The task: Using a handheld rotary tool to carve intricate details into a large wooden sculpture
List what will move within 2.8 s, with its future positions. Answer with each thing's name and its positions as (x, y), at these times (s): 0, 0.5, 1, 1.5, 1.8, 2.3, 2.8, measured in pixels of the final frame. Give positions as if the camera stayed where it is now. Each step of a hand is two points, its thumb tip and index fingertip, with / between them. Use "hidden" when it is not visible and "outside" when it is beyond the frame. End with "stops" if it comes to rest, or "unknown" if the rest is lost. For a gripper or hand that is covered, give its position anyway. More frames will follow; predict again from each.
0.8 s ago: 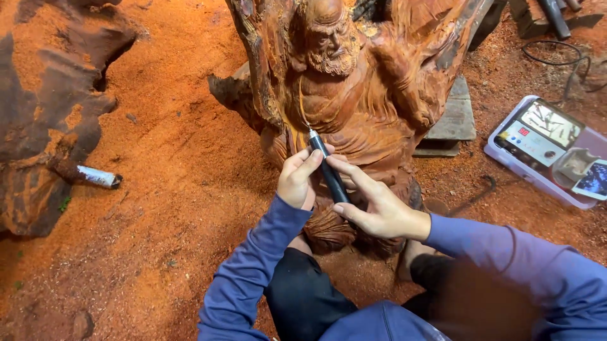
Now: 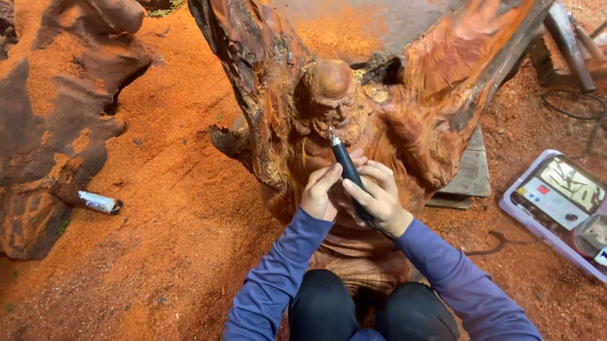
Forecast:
black handheld rotary tool: (348, 174) (338, 159) (338, 160) (335, 158) (337, 156) (345, 189) (348, 192)
left hand: (342, 159)/(357, 158) (332, 143)/(344, 147) (333, 139)/(343, 149) (332, 139)/(336, 154) (332, 141)/(339, 153) (338, 176)/(352, 173) (339, 163)/(357, 165)
right hand: (342, 202)/(343, 184) (330, 185)/(333, 166) (328, 185)/(333, 167) (326, 187)/(333, 167) (325, 185)/(333, 163) (335, 218)/(338, 200) (336, 208)/(336, 193)

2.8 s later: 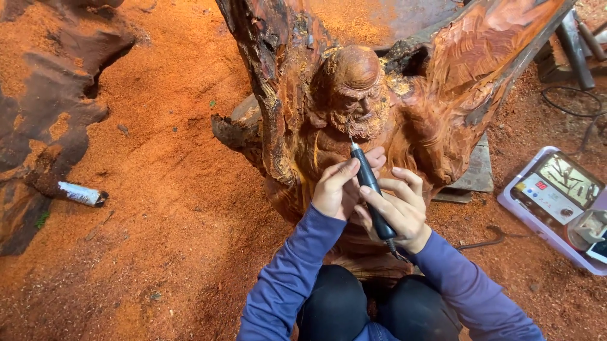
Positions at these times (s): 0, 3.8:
black handheld rotary tool: (371, 189) (433, 215)
left hand: (360, 158)/(378, 160) (430, 201)/(441, 212)
right hand: (359, 207)/(360, 191) (535, 222)/(524, 218)

